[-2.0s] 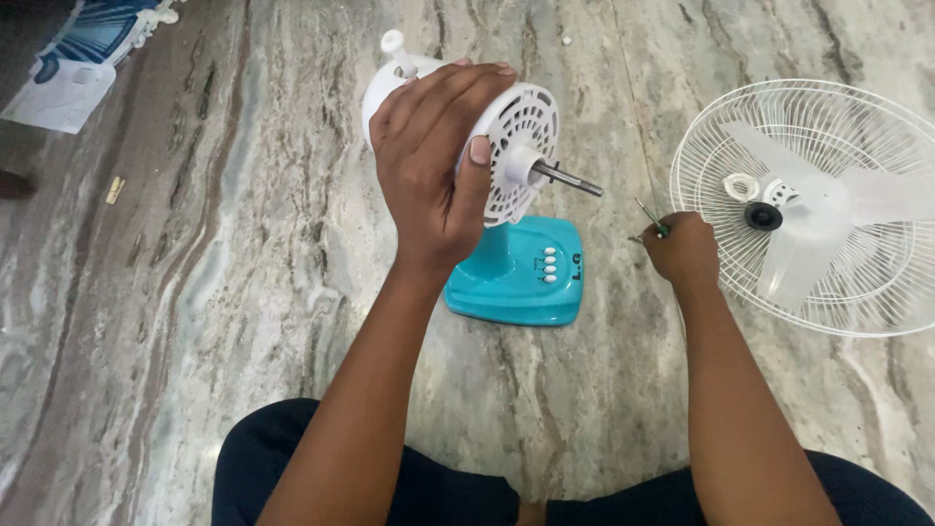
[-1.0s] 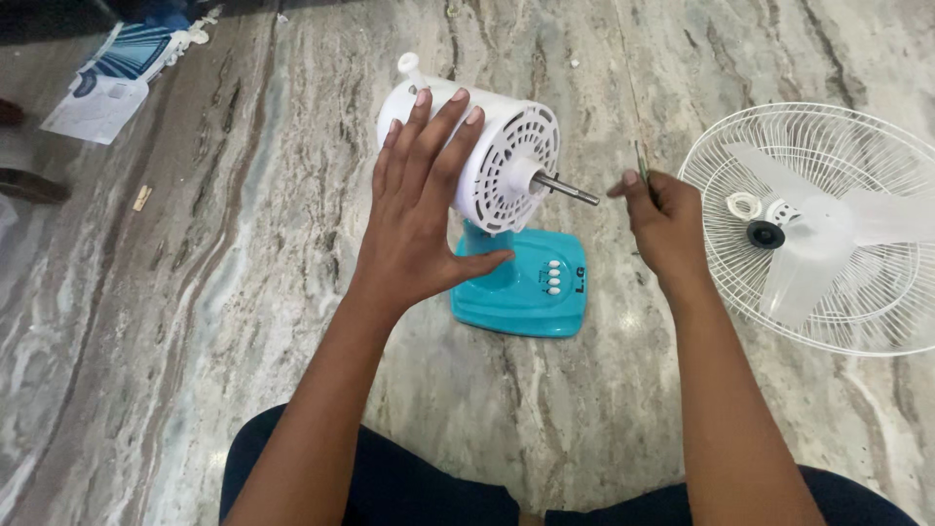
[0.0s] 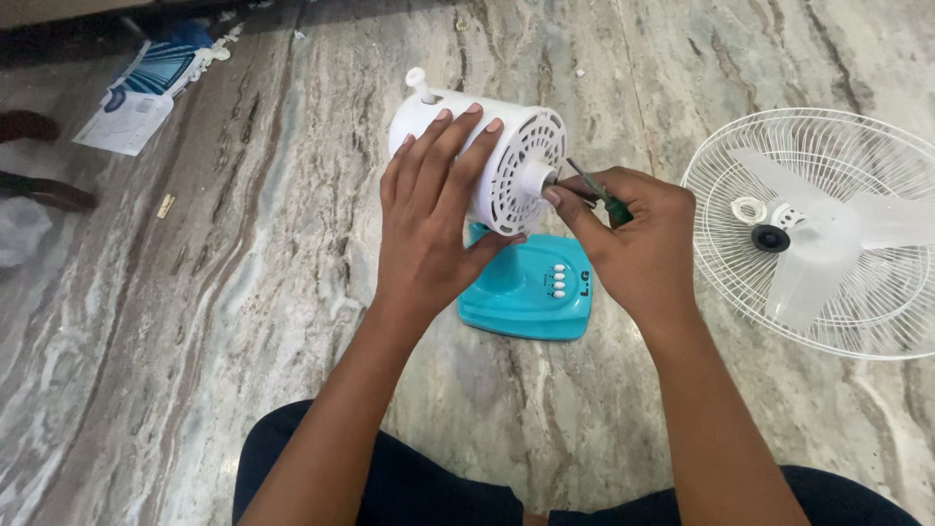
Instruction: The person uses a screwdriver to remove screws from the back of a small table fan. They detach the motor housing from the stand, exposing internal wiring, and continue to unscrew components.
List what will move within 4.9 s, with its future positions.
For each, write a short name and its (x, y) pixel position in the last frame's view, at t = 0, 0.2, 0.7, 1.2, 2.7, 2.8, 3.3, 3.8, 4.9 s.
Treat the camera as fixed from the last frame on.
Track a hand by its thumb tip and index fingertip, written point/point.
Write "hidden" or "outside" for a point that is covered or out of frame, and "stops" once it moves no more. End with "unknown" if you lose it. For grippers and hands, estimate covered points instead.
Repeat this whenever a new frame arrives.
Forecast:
teal and white table fan body: (494, 228) (493, 226) (489, 224) (489, 220) (484, 230) (492, 221) (509, 206) (487, 201) (520, 207)
green-handled screwdriver: (605, 199) (604, 195) (611, 193) (620, 183) (536, 211) (543, 216) (547, 210) (535, 205) (549, 201)
white wing bolt: hidden hidden hidden hidden (487, 225) (496, 217) (518, 204) (494, 198) (539, 209)
left hand: (523, 242)/(494, 128) (520, 236)/(475, 130) (524, 256)/(447, 196) (507, 242)/(490, 206) (514, 261)/(503, 249) (519, 250)/(511, 234) (537, 218)/(518, 206) (516, 208)/(500, 198) (552, 218)/(523, 206)
right hand: (555, 195)/(562, 185) (559, 192)/(565, 183) (584, 177)/(568, 183) (640, 151)/(581, 187) (542, 224)/(535, 219) (533, 222)/(536, 223) (545, 214)/(536, 217) (534, 208)/(528, 206) (556, 206)/(559, 227)

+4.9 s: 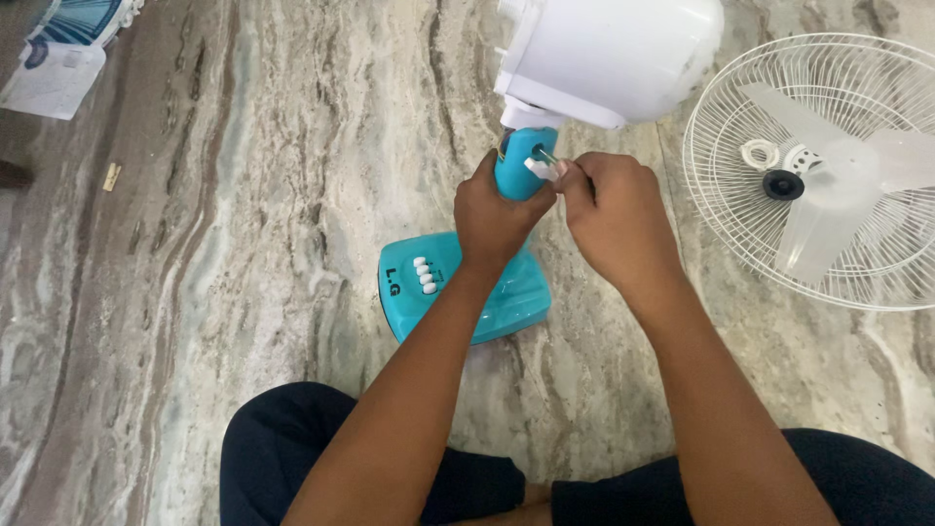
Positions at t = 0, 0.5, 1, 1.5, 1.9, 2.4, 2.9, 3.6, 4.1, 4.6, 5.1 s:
teal and white table fan body: (522, 168) (530, 159) (528, 156) (531, 161) (518, 161) (509, 162) (538, 168) (537, 232) (492, 216) (492, 213) (522, 233)
green-handled screwdriver: (557, 162) (563, 157) (565, 154) (569, 165) (554, 158) (537, 167) (591, 164) (574, 240) (577, 221) (590, 213) (599, 230)
white wing bolt: (544, 169) (549, 156) (548, 160) (552, 163) (537, 166) (520, 166) (560, 165) hidden hidden hidden hidden
left hand: (560, 180)/(525, 167) (559, 174)/(526, 161) (558, 174)/(534, 159) (572, 181)/(534, 170) (550, 180)/(527, 167) (544, 178)/(518, 160) (569, 180)/(536, 167) (571, 281)/(533, 205) (523, 259)/(481, 228) (525, 257)/(484, 224) (516, 295)/(529, 216)
right hand: (566, 168)/(569, 192) (558, 168)/(579, 183) (579, 160)/(580, 182) (571, 178)/(565, 201) (578, 194)/(592, 180) (539, 174)/(528, 193) (591, 178)/(596, 167) (528, 253)/(543, 223) (526, 231)/(533, 218) (552, 208)/(553, 192) (574, 222)/(568, 221)

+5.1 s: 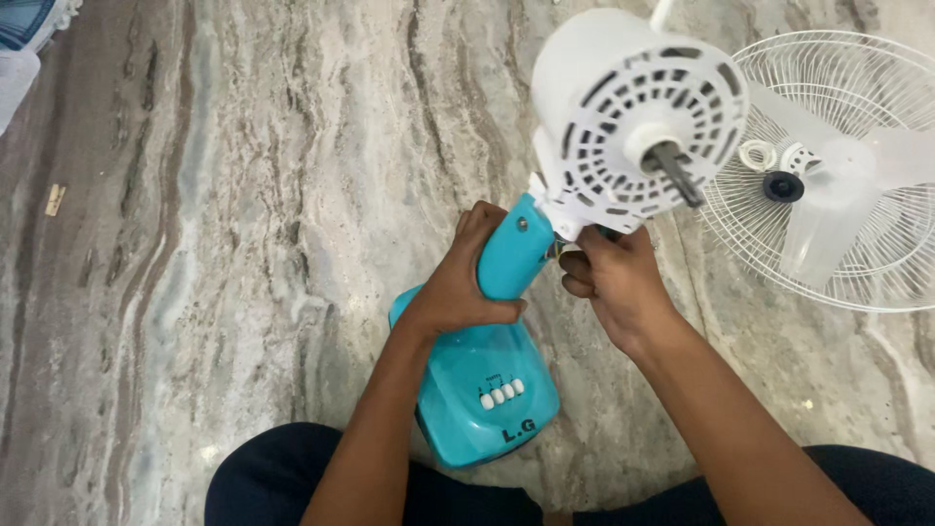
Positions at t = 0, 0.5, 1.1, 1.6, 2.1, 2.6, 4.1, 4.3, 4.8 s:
teal and white table fan body: (523, 241) (575, 228) (502, 212) (514, 165) (525, 176) (518, 172) (548, 202) stops
green-handled screwdriver: (606, 234) (643, 224) (572, 228) (563, 210) (593, 195) (551, 225) (614, 194) (599, 198) (580, 220)
white wing bolt: hidden hidden (536, 216) (534, 189) (561, 186) (548, 196) (554, 190) (551, 189) (558, 196)
left hand: (520, 308)/(528, 223) (554, 283)/(548, 190) (500, 271)/(516, 200) (530, 196)/(534, 173) (555, 197)/(551, 175) (554, 194)/(545, 166) (574, 165)/outside (576, 168)/outside (576, 181)/(568, 2)
right hand: (578, 227)/(572, 226) (612, 227)/(606, 220) (541, 226)/(536, 203) (541, 206)/(546, 187) (547, 192)/(556, 220) (555, 210)/(562, 189) (579, 196)/(570, 187) (562, 187)/(553, 209) (557, 210)/(569, 189)

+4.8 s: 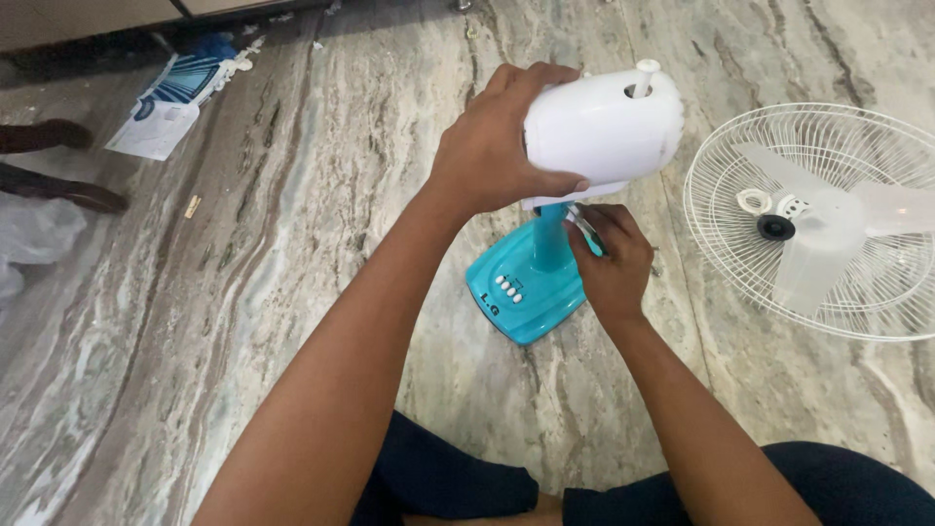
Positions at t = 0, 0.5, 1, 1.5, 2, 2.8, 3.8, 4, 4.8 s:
teal and white table fan body: (552, 205) (554, 206) (538, 220) (538, 221) (535, 220) (541, 229) (544, 223) stops
green-handled screwdriver: (587, 235) (606, 222) (607, 221) (608, 219) (609, 217) (613, 218) (597, 217) (603, 214) (609, 209)
left hand: (575, 191)/(570, 75) (563, 199)/(548, 88) (531, 249)/(473, 164) (533, 249)/(472, 165) (531, 249)/(469, 164) (541, 253)/(484, 142) (533, 244)/(490, 139) stops
right hand: (570, 226)/(580, 210) (570, 215)/(582, 199) (578, 210)/(585, 210) (582, 223)/(586, 216) (575, 221)/(582, 205) (593, 212)/(594, 213) (581, 217)/(578, 230) (573, 221)/(585, 213) (577, 216)/(580, 215)

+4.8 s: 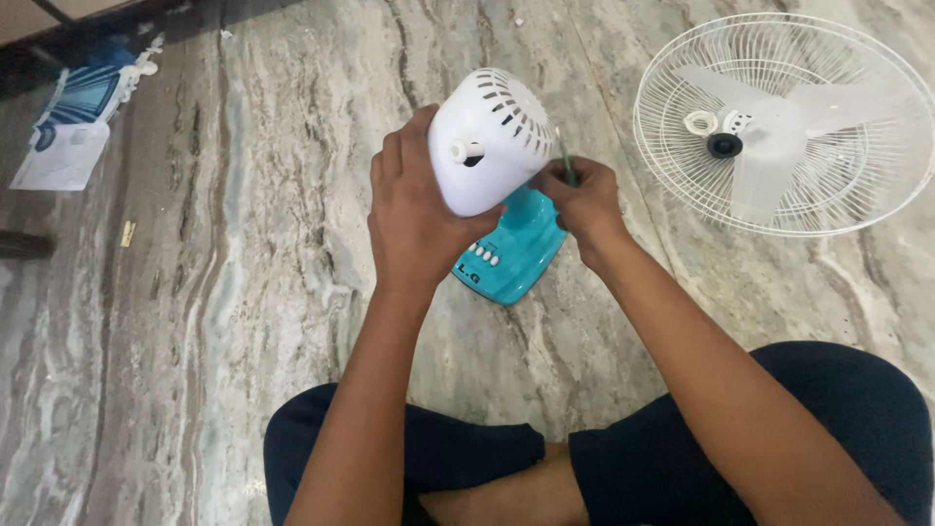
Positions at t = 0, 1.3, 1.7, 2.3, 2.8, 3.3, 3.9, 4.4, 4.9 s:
teal and white table fan body: (503, 187) (503, 195) (503, 196) (491, 195) (432, 184) (445, 198) (477, 246) (474, 250) (483, 242)
green-handled screwdriver: (567, 165) (566, 168) (574, 173) (652, 200) (600, 174) (495, 182) (497, 227) (493, 232) (505, 235)
left hand: (497, 211)/(435, 108) (496, 218)/(430, 120) (498, 217)/(431, 123) (483, 220)/(411, 134) (412, 249)/(308, 191) (374, 268)/(319, 238) (402, 277)/(392, 273) (420, 255)/(342, 207) (464, 284)/(456, 258)
right hand: (537, 177)/(539, 176) (535, 180)/(538, 184) (547, 186)/(555, 165) (656, 218)/(655, 208) (566, 191)/(580, 157) (504, 228)/(489, 165) (528, 265)/(498, 218) (522, 266)/(495, 220) (522, 237)/(502, 213)

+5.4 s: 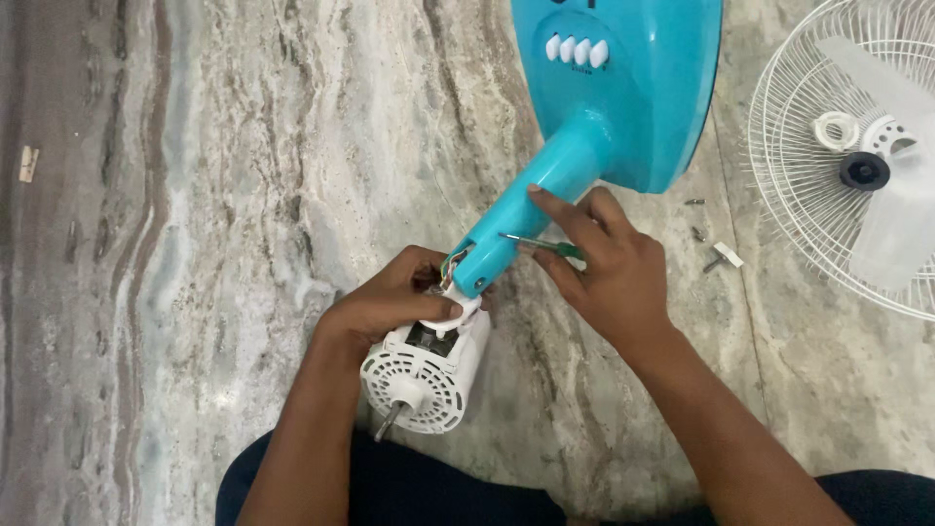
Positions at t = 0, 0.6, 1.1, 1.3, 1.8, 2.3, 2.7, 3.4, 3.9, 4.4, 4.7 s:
teal and white table fan body: (500, 241) (476, 209) (495, 229) (496, 226) (493, 225) (454, 192) (508, 226) (491, 216) (482, 210) (509, 221) (512, 205)
green-handled screwdriver: (555, 247) (526, 261) (537, 228) (557, 229) (528, 209) (538, 214) (547, 222) (478, 227) (471, 214) (596, 285) (629, 244)
left hand: (459, 309)/(452, 267) (479, 272)/(470, 275) (480, 294)/(452, 266) (498, 285)/(459, 264) (493, 269)/(454, 253) (462, 237)/(426, 238) (506, 274)/(461, 253) (420, 244)/(388, 211) (461, 263)/(442, 225) (484, 265)/(459, 237) (498, 245)/(466, 219)
right hand: (527, 254)/(535, 193) (501, 267)/(501, 203) (545, 237)/(534, 210) (543, 239)/(538, 191) (515, 255)/(516, 186) (548, 231)/(531, 205) (553, 236)/(550, 223) (506, 228)/(474, 203) (496, 222)/(482, 184) (590, 273)/(595, 242) (624, 248)/(634, 193)

